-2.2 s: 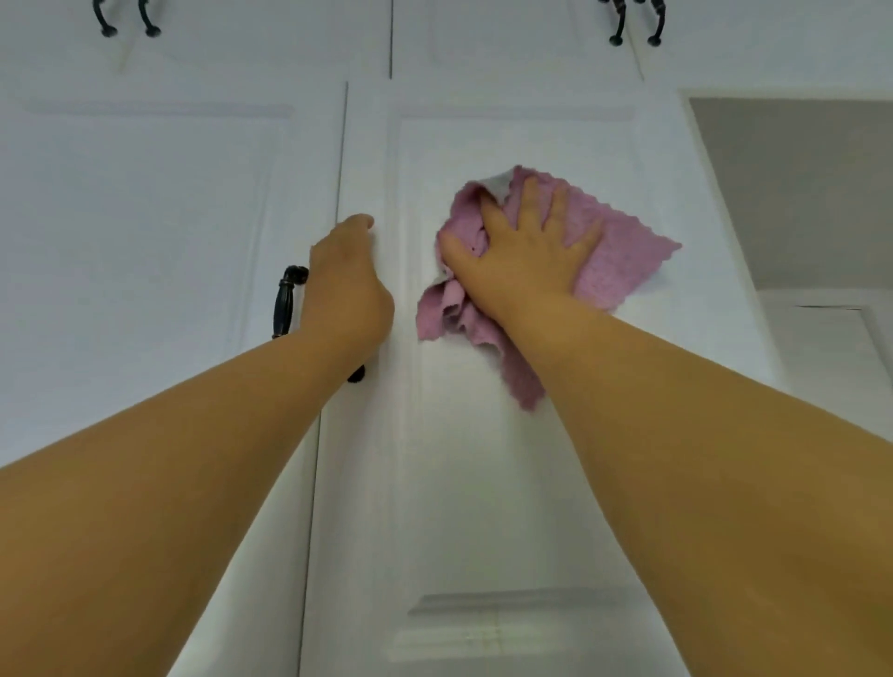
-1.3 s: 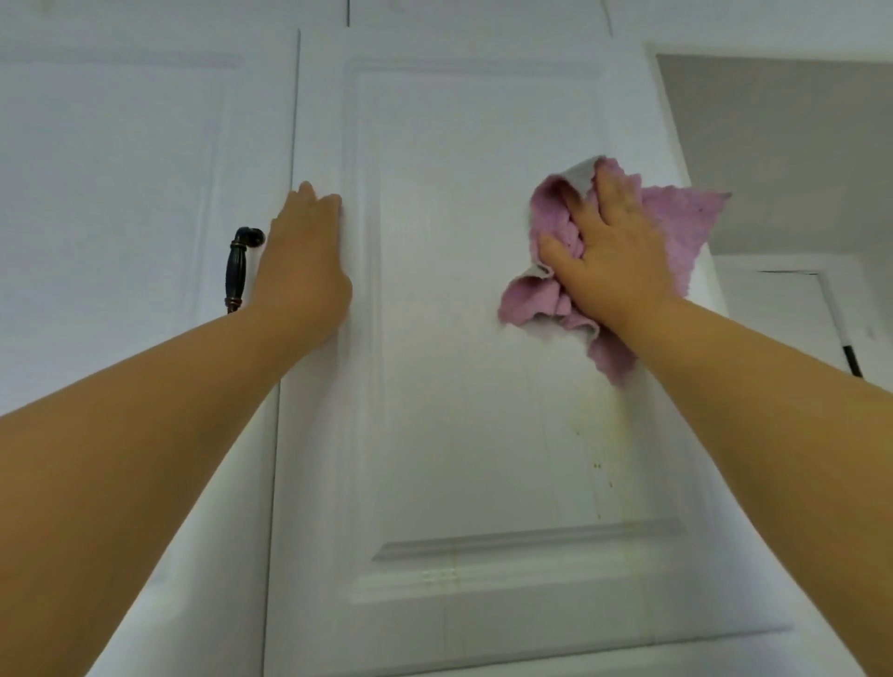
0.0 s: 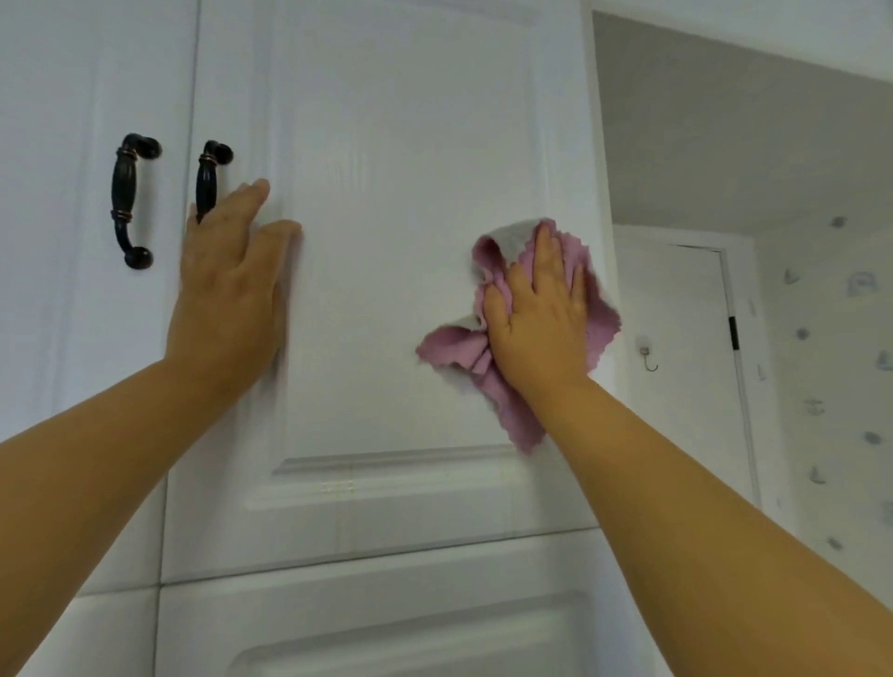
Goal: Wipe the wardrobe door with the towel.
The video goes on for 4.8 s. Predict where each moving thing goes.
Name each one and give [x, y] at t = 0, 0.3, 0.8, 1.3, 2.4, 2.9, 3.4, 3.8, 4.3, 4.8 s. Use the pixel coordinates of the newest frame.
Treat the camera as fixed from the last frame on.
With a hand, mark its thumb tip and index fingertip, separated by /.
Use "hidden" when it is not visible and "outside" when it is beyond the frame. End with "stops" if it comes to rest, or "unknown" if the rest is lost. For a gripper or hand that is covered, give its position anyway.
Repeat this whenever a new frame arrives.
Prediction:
pink and grey towel: [527, 321] [468, 386] [474, 399] [349, 292] [375, 426] [561, 455] [344, 575] [586, 533] [375, 542] [535, 558]
left hand: [258, 264]/[280, 236] [246, 272]/[278, 238] [244, 319]/[217, 262] [175, 316]/[183, 248] [174, 330]/[199, 266] [207, 355]/[208, 303] [225, 362]/[204, 298] [228, 361]/[207, 297] [227, 360]/[210, 297] [208, 407]/[200, 340]
right hand: [497, 282]/[511, 240] [407, 390]/[428, 325] [404, 384]/[436, 349] [271, 273]/[308, 224] [281, 462]/[330, 382] [499, 440]/[538, 386] [300, 555]/[315, 498] [540, 523]/[552, 469] [312, 546]/[332, 508] [484, 532]/[513, 471]

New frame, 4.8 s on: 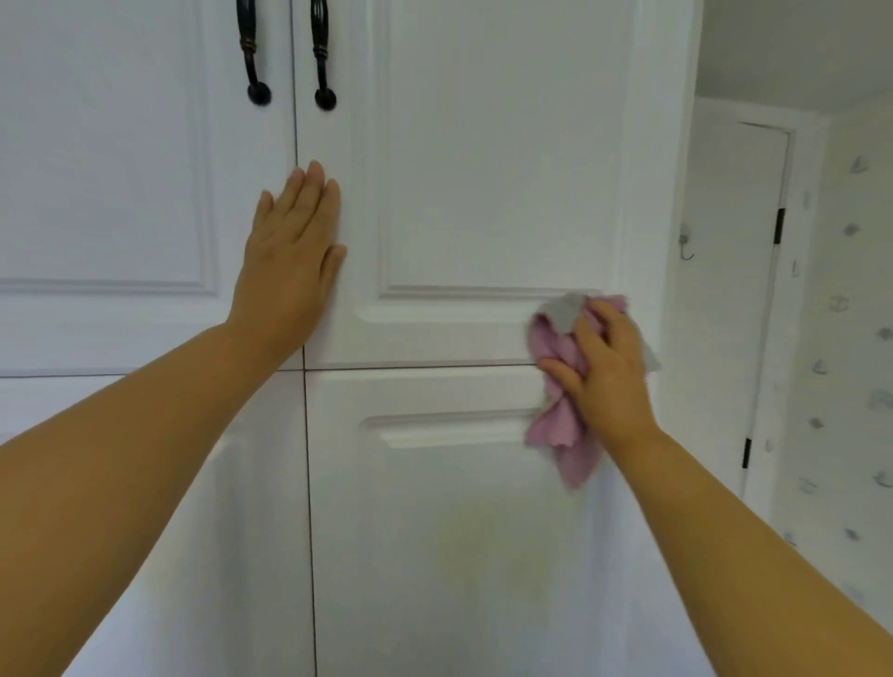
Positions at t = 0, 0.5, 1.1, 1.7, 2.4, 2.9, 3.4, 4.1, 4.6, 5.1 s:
pink and grey towel: [583, 374] [470, 418] [607, 336] [635, 222] [393, 288] [395, 341] [669, 484] outside [783, 491] [615, 446]
white panelled wardrobe door: [495, 161] [495, 161] [495, 161] [495, 161] [538, 73] [522, 85] [714, 73] outside outside outside
left hand: [332, 235]/[320, 175] [333, 238]/[325, 180] [367, 206]/[338, 138] [379, 203]/[354, 142] [311, 101]/[344, 60] outside [643, 193]/[657, 71] [772, 366]/[831, 300] [558, 355]/[583, 309] [430, 355]/[439, 321]
right hand: [545, 353]/[570, 312] [450, 401]/[440, 363] [575, 286]/[618, 253] [615, 162]/[637, 129] [344, 277]/[317, 234] [351, 357]/[354, 255] [591, 478]/[674, 442] outside [803, 457]/[797, 445] [603, 408]/[614, 400]

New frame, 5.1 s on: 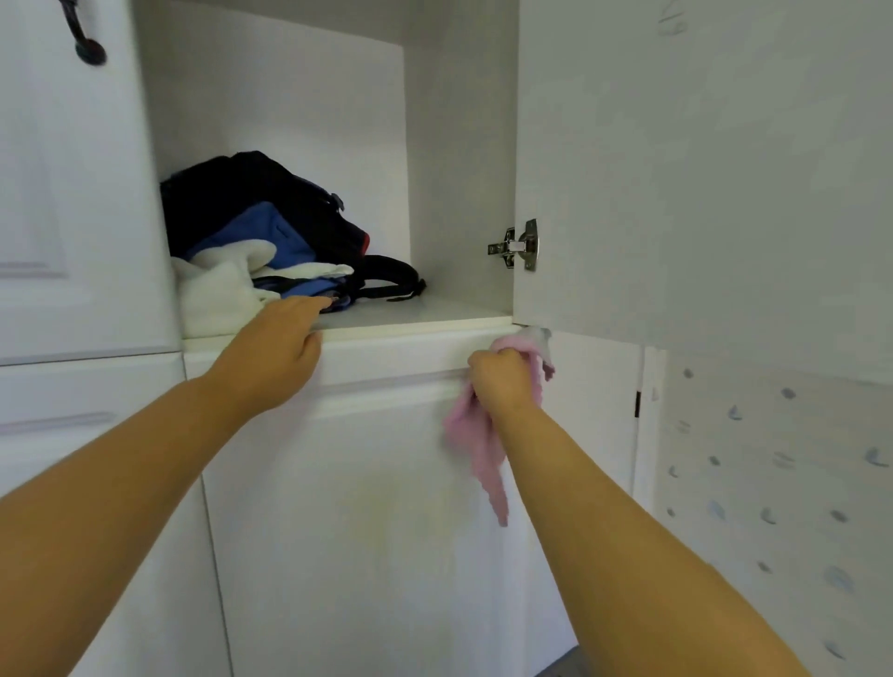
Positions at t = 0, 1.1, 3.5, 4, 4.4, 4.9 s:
pink and grey towel: [495, 402] [322, 386] [432, 436] [497, 409] [424, 394] [450, 391]
white panelled wardrobe door: [705, 167] [705, 167] [363, 118] [353, 180] [363, 225] [363, 225]
left hand: [314, 331]/[323, 298] [183, 370]/[208, 343] [285, 343]/[293, 286] [243, 338]/[227, 267] [236, 333]/[230, 273] [241, 333]/[232, 275]
right hand: [483, 369]/[495, 362] [294, 386]/[287, 338] [449, 370]/[455, 360] [466, 335]/[475, 346] [337, 380]/[366, 356] [404, 370]/[412, 337]

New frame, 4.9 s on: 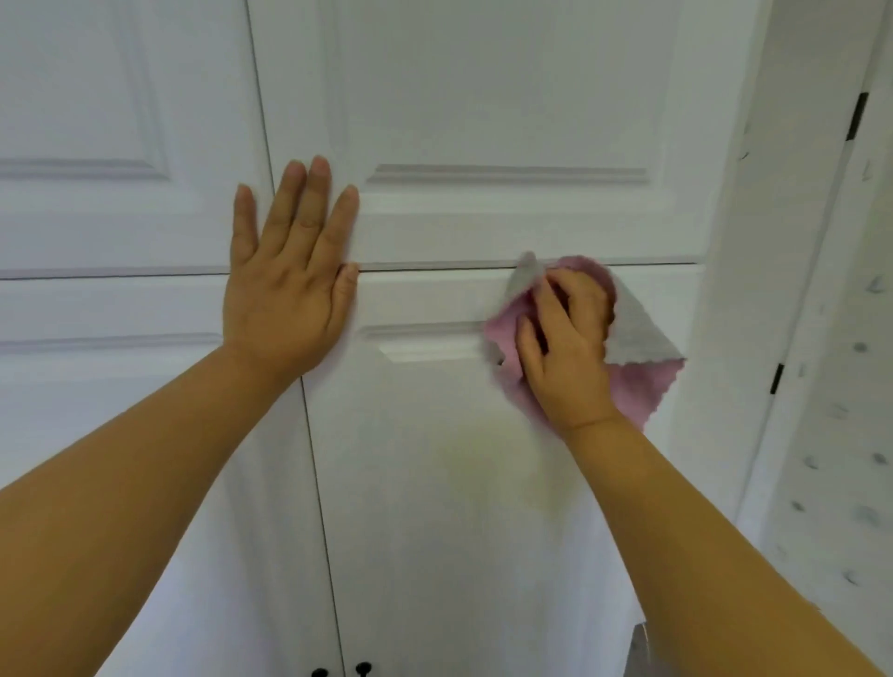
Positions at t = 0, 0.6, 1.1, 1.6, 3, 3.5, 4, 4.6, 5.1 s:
pink and grey towel: [586, 342] [498, 332] [624, 348] [420, 351] [418, 340] [464, 409] [426, 424] [528, 404] [531, 396]
left hand: [349, 254]/[341, 181] [345, 254]/[339, 177] [399, 293]/[399, 227] [355, 300]/[330, 235] [348, 324]/[294, 248] [358, 379]/[326, 313] [361, 392]/[325, 327] [359, 387]/[329, 326] [361, 443]/[344, 388]
right hand: [530, 311]/[543, 271] [469, 324]/[451, 279] [546, 325]/[588, 270] [366, 370]/[373, 304] [373, 326]/[380, 250] [424, 407]/[408, 348] [370, 411]/[375, 355] [455, 388]/[477, 348] [470, 385]/[492, 329]

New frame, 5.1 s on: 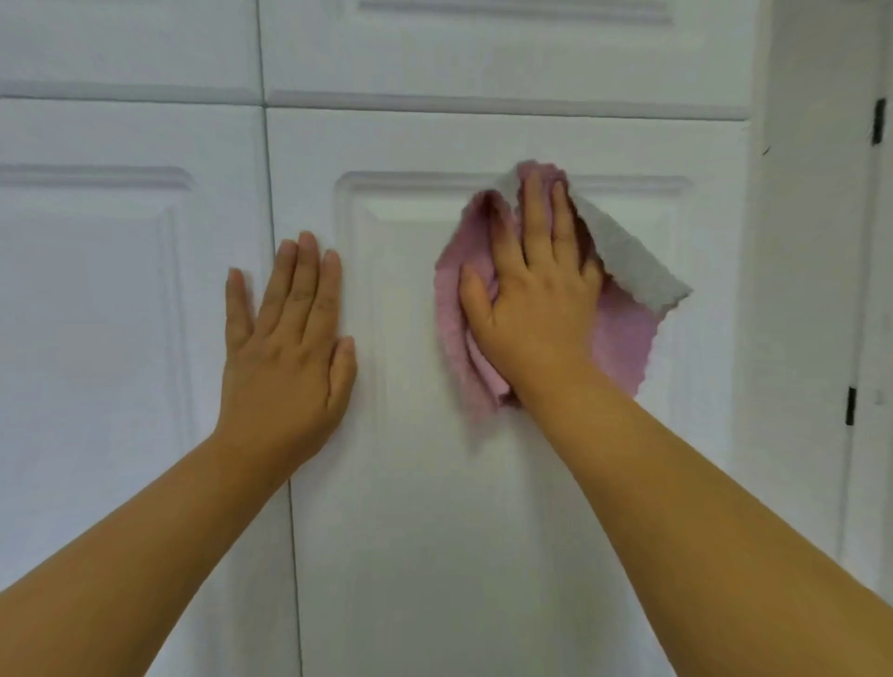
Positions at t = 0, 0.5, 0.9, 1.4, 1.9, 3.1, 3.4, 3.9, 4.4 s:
pink and grey towel: [551, 286] [433, 374] [623, 400] [452, 410] [584, 481] [433, 453] [428, 609] [498, 560] [435, 520]
left hand: [339, 330]/[320, 247] [354, 416]/[342, 335] [343, 458]/[305, 388] [331, 469]/[297, 388] [338, 461]/[295, 389] [303, 487]/[290, 402] [323, 541]/[294, 449] [377, 522]/[306, 450] [343, 529]/[283, 461]
right hand: [476, 270]/[500, 205] [355, 380]/[358, 305] [527, 363]/[575, 302] [381, 427]/[368, 343] [504, 458]/[538, 387] [355, 446]/[353, 377] [365, 610]/[358, 537] [425, 572]/[448, 489] [370, 557]/[353, 465]

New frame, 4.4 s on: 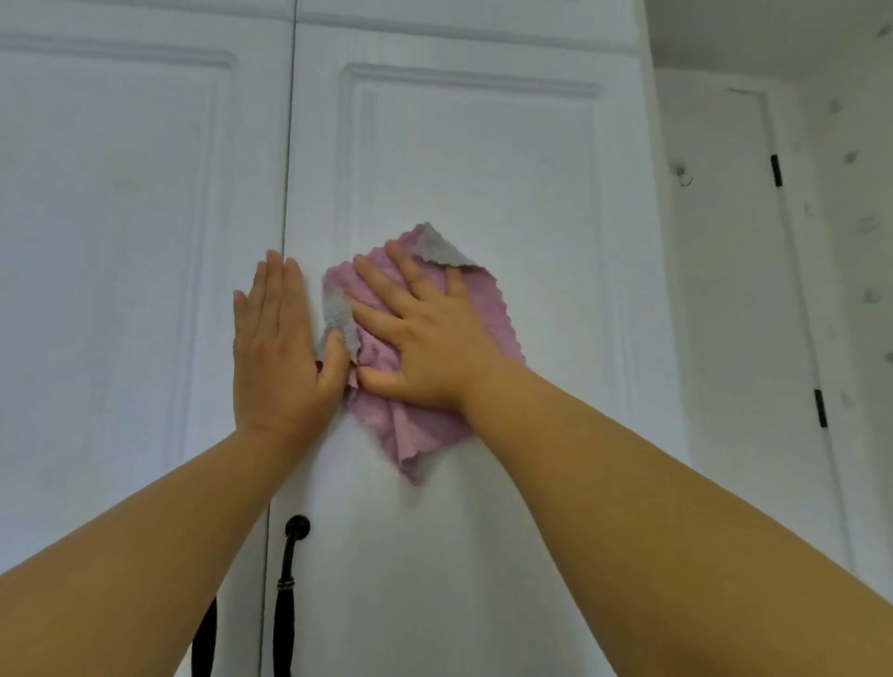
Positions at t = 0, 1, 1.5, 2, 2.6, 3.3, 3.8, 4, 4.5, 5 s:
pink and grey towel: [419, 346] [432, 424] [563, 412] [409, 466] [470, 390] [411, 555] [434, 653] [438, 536] [539, 545] [416, 536]
left hand: [334, 327]/[285, 263] [366, 334]/[308, 274] [359, 361]/[315, 295] [341, 438]/[331, 362] [281, 519]/[275, 425] [305, 484]/[308, 429] [288, 498]/[304, 431] [295, 498]/[306, 430] [289, 502]/[301, 428] [316, 479]/[306, 424]
right hand: [356, 368]/[346, 291] [381, 439]/[374, 354] [507, 387]/[580, 331] [347, 466]/[364, 390] [423, 369]/[452, 305] [357, 553]/[367, 464] [378, 664]/[359, 581] [375, 549]/[375, 467] [488, 534]/[496, 462] [360, 538]/[379, 458]

